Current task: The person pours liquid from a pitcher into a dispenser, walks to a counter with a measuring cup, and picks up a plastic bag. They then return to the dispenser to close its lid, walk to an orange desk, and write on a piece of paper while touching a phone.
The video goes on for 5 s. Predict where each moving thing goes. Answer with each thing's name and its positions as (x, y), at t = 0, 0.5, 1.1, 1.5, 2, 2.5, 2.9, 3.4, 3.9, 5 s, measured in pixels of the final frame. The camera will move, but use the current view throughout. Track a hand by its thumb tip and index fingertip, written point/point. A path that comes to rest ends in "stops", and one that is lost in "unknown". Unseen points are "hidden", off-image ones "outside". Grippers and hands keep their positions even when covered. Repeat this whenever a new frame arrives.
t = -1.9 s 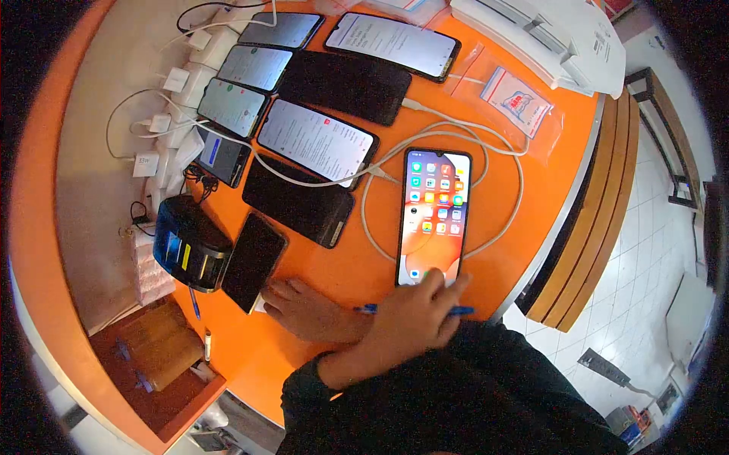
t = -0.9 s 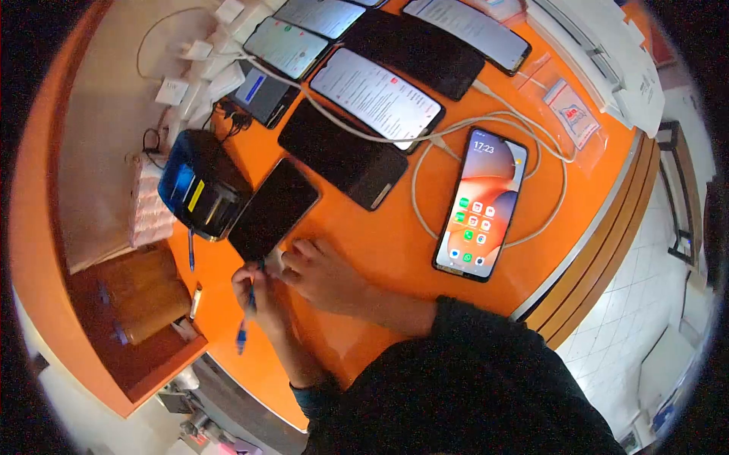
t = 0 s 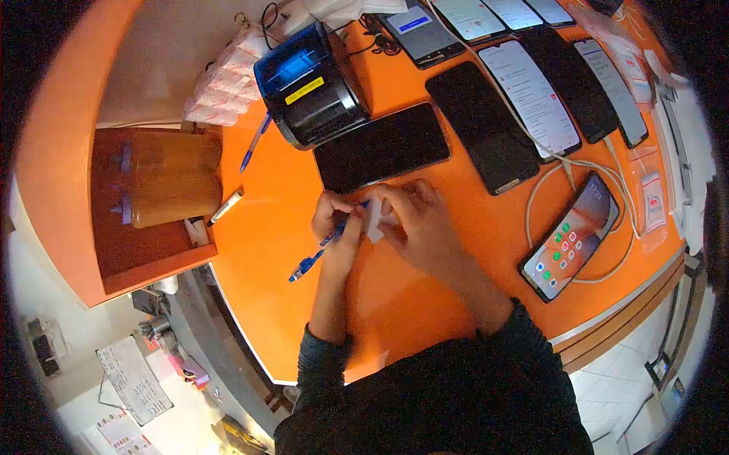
blue and clear retractable pen: (326, 242) (321, 242) (328, 243) (326, 242) (305, 229) (305, 233) (305, 234) (368, 311) (408, 340) (341, 273)
left hand: (356, 210)/(349, 213) (357, 209)/(348, 213) (359, 209)/(350, 214) (362, 209)/(352, 214) (333, 203)/(323, 206) (331, 207)/(322, 211) (331, 206)/(324, 213) (417, 252)/(403, 272) (437, 295)/(422, 306) (348, 236)/(354, 216)
right hand: (387, 229)/(380, 190) (387, 228)/(378, 192) (386, 231)/(379, 194) (385, 231)/(380, 197) (384, 229)/(378, 195) (385, 229)/(377, 196) (385, 230)/(376, 196) (385, 232)/(375, 194) (384, 232)/(377, 196) (387, 229)/(384, 204)

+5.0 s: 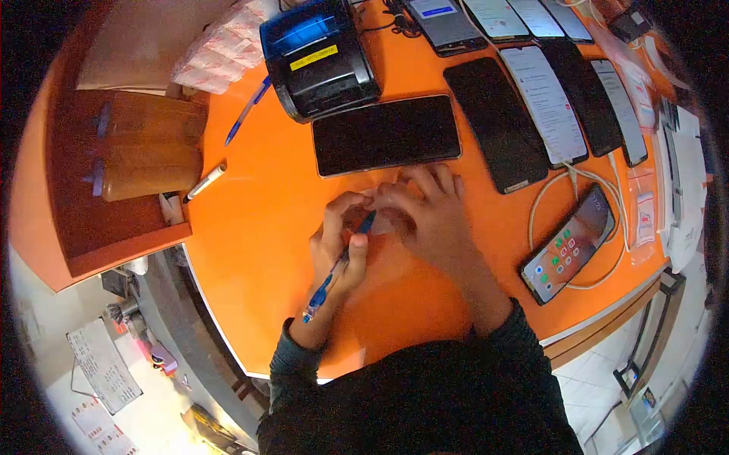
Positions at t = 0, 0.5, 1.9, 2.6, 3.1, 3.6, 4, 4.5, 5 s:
blue and clear retractable pen: (339, 264) (325, 252) (327, 267) (313, 256) (341, 276) (343, 275) (350, 283) (327, 262) (292, 220)
small white paper slip: (384, 216) (386, 214) (382, 222) (381, 227) hidden hidden hidden (388, 232) (381, 231)
left hand: (353, 223)/(356, 201) (372, 215)/(362, 221) (378, 228)/(367, 237) (367, 229)/(352, 232) (370, 222)/(353, 230) (384, 229)/(370, 236) (383, 227)/(373, 231) (380, 226)/(370, 232) (339, 203)/(322, 210)
right hand: (389, 218)/(388, 191) (382, 230)/(385, 201) (393, 236)/(387, 207) (396, 240)/(387, 209) (397, 239)/(388, 209) (396, 240)/(388, 211) (398, 240)/(389, 209) (398, 242)/(387, 211) (397, 248)/(384, 211)

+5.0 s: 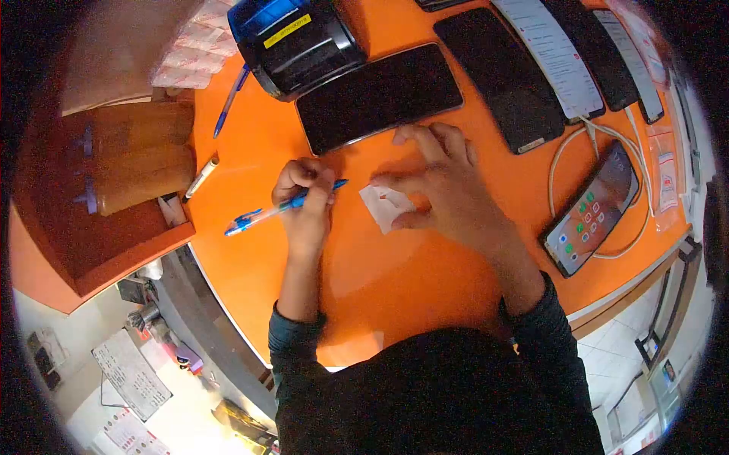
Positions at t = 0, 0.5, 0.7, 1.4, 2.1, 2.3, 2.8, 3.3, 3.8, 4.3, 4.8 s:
blue and clear retractable pen: (285, 206) (298, 243) (221, 211) (221, 211) (139, 315) (142, 342) (289, 198) (236, 189) (236, 112) (255, 93) (316, 281)
small white paper slip: (386, 206) (345, 186) (229, 143) stops
curled white receipt piece: hidden hidden hidden hidden (225, 33) (225, 33) (225, 33) (225, 33) (231, 50) (314, 82) (412, 246)
left hand: (334, 181)/(315, 190) (331, 226)/(329, 177) (231, 180)/(221, 145) (208, 176)/(216, 154) (116, 307)/(149, 294) (122, 339)/(152, 322) (320, 163)/(314, 173) (224, 157)/(250, 144) (244, 76)/(215, 74) (246, 62)/(240, 61) (330, 256)/(344, 227)
right hand: (403, 224)/(384, 184) (391, 204)/(384, 152) (389, 180)/(384, 142) (308, 138)/(318, 69) (318, 129)/(324, 69) (317, 128)/(322, 69) (321, 127)/(325, 66) (289, 98)/(305, 56) (237, 50)/(226, 47) (345, 124)/(341, 118) (419, 237)/(419, 225)

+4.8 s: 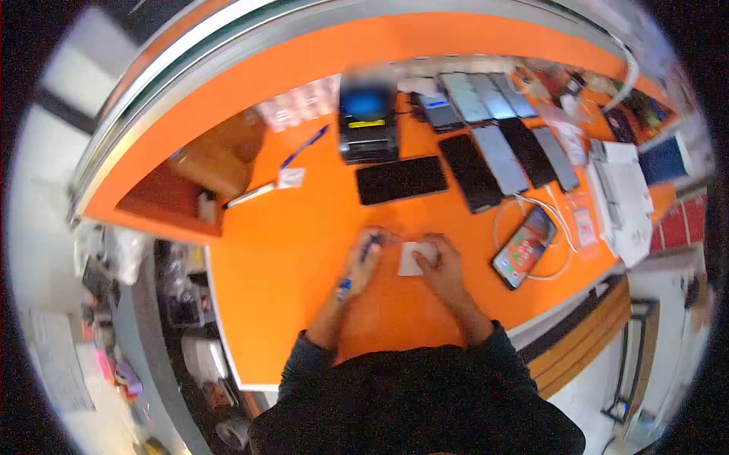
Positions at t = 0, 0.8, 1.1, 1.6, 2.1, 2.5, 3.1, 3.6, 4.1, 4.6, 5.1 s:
blue and clear retractable pen: (357, 265) (254, 251) (232, 264) (229, 268) (232, 264) (260, 273) (276, 334) (259, 292) (264, 308) (261, 290) (273, 311)
curled white receipt piece: (415, 258) (330, 253) (330, 236) (331, 207) (331, 178) stops
small white paper roll: (206, 207) (206, 207) (206, 207) (211, 211) (290, 261) (296, 274) (293, 288) (294, 282) (300, 295) (306, 298) (318, 308)
left hand: (376, 243)/(381, 234) (265, 230)/(261, 232) (230, 240)/(229, 244) (222, 245)/(224, 248) (224, 242)/(227, 244) (261, 245)/(263, 244) (270, 320)/(284, 286) (255, 277)/(261, 257) (265, 300)/(266, 269) (275, 272)/(273, 279) (280, 288)/(278, 293)
right hand: (419, 253)/(421, 243) (331, 241)/(326, 233) (244, 215)/(237, 212) (214, 213)/(207, 210) (287, 262)/(278, 242) (322, 258)/(310, 257) (323, 268)/(323, 258) (298, 265)/(290, 260) (302, 276)/(295, 270) (312, 279)/(286, 266) (310, 281)/(281, 265)

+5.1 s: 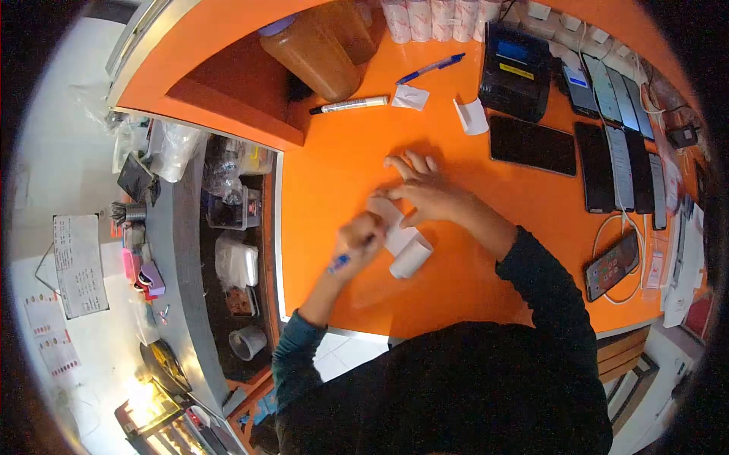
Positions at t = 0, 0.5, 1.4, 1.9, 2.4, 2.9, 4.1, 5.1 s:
blue and clear retractable pen: (357, 249) (364, 268) (362, 279) (362, 270) (367, 246) (362, 255) (379, 258) (357, 255)
small white paper roll: (410, 258) (406, 252) (409, 256) (415, 258) (417, 263) (422, 266) stops
left hand: (373, 224)/(369, 230) (379, 233)/(375, 240) (369, 238)/(365, 249) (384, 243)/(374, 250) (390, 223)/(385, 232) (393, 239)/(389, 245) (405, 246)/(395, 251) (387, 239)/(379, 244)
right hand: (408, 223)/(380, 196) (410, 227)/(380, 195) (413, 230)/(381, 196) (416, 233)/(380, 196) (426, 243)/(383, 197) stops

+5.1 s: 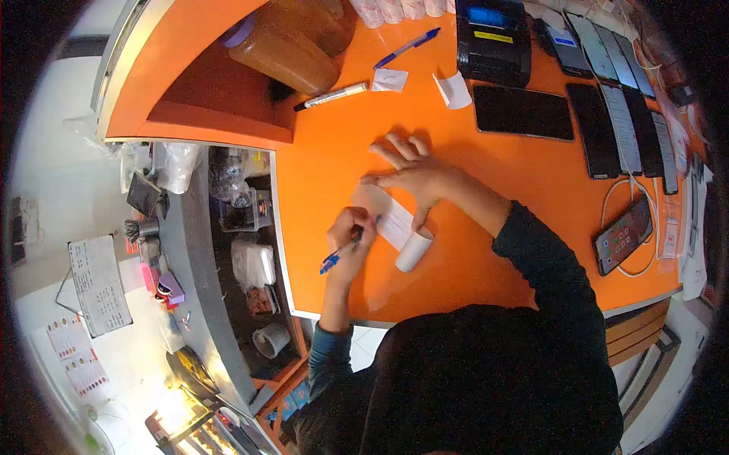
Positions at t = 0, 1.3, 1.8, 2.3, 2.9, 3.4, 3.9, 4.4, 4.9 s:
blue and clear retractable pen: (350, 243) (370, 252) (354, 257) (356, 258) (355, 233) (357, 247) (365, 265) (362, 270) (371, 248)
left hand: (378, 225)/(371, 230) (387, 234)/(382, 231) (381, 244)/(374, 242) (380, 241)/(373, 241) (386, 222)/(379, 221) (375, 223)/(370, 231) (382, 237)/(376, 246) (381, 242)/(373, 251) (388, 224)/(381, 231)

